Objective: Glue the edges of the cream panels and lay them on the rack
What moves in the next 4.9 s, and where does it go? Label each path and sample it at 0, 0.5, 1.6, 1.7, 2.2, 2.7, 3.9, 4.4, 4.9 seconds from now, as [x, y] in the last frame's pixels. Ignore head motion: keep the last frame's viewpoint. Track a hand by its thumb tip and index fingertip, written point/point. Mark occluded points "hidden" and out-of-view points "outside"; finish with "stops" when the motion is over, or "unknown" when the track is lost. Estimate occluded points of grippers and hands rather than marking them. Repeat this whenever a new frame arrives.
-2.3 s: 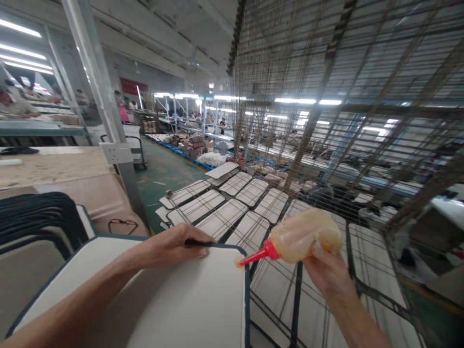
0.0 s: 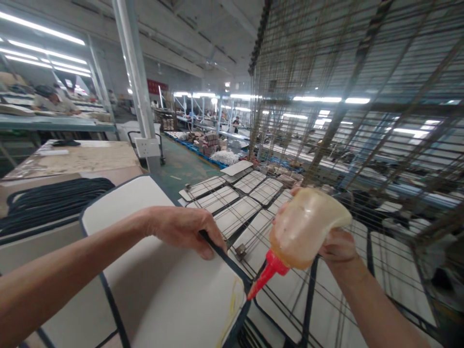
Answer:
cream panel with dark trim: [167, 271] hidden [169, 261] [173, 258] [208, 252] [211, 248] [205, 255] [199, 258] [196, 256]
glue bottle with red nozzle: [304, 228] [320, 227] [313, 238] [312, 243] [310, 214] [293, 224] [309, 221] [300, 231] [296, 240]
right hand: [322, 227]/[296, 189] [332, 233]/[321, 203] [323, 243]/[320, 215] [317, 248]/[323, 222] [317, 212]/[329, 205] [292, 230]/[307, 212] [316, 224]/[327, 205] [306, 234]/[317, 211] [301, 246]/[308, 215]

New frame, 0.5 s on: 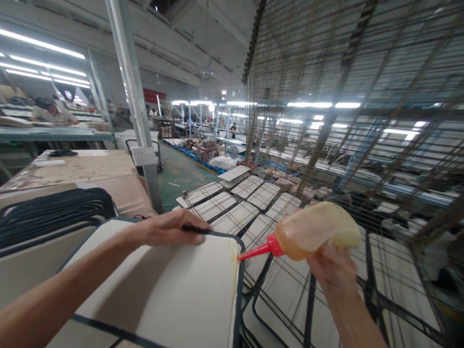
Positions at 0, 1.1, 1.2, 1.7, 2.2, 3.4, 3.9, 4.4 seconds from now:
cream panel with dark trim: hidden [162, 271] [167, 269] [203, 261] [205, 257] [200, 264] [194, 268] [191, 266]
glue bottle with red nozzle: [312, 232] [306, 243] [305, 249] [303, 219] [286, 229] [302, 226] [294, 237] [289, 246]
right hand: [323, 238]/[312, 208] [315, 249]/[312, 220] [310, 253]/[316, 227] [308, 217]/[320, 209] [285, 236]/[300, 217] [308, 229]/[319, 209] [299, 239]/[310, 216] [294, 252]/[301, 220]

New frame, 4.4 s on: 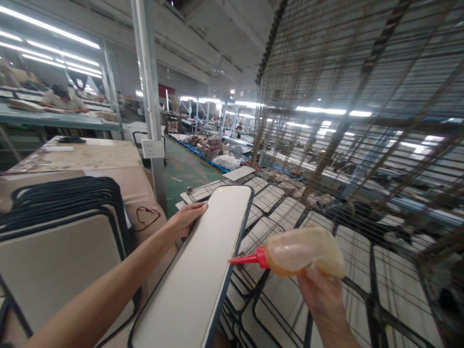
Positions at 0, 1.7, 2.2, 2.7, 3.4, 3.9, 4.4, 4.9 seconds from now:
cream panel with dark trim: [197, 263] [203, 231] [219, 225] [235, 219] [243, 223] [236, 230] [227, 241] [214, 254]
glue bottle with red nozzle: [301, 252] [303, 284] [301, 260] [281, 258] [285, 257] [355, 252] [359, 241] [371, 256]
left hand: [214, 208]/[213, 208] [187, 201]/[190, 199] unknown
right hand: [307, 259]/[313, 226] [298, 293]/[317, 266] [312, 264]/[301, 254] [299, 260]/[285, 252] [302, 260]/[291, 251] [370, 258]/[362, 248] [373, 245]/[370, 224] [390, 267]/[367, 227]

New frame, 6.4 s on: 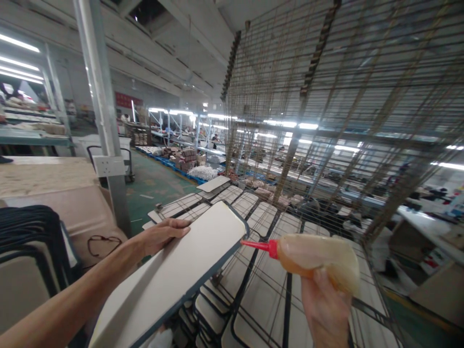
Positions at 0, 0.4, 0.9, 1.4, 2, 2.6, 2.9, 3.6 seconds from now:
cream panel with dark trim: [178, 271] [183, 271] [183, 271] [180, 276] [185, 270] [188, 258] [185, 260] [200, 267]
glue bottle with red nozzle: [314, 259] [305, 253] [293, 255] [282, 263] [276, 276] [261, 296] [288, 271] [329, 237]
left hand: [192, 232]/[199, 230] [194, 235]/[198, 234] [194, 236]/[197, 236] [193, 232]/[196, 235] [196, 224]/[196, 227] [198, 217]/[194, 219] [195, 218]/[191, 220] [202, 233]/[206, 229]
right hand: [316, 260]/[331, 246] [308, 254]/[323, 243] [296, 256]/[311, 240] [284, 264]/[297, 245] [276, 280]/[291, 251] [262, 308]/[273, 263] [292, 279]/[294, 257] [332, 239]/[349, 226]

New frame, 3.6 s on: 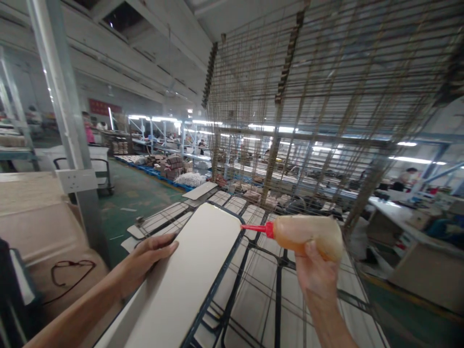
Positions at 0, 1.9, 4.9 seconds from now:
glue bottle with red nozzle: [304, 235] hidden [243, 272]
left hand: [182, 246]/[188, 240] [178, 242]/[185, 227] unknown

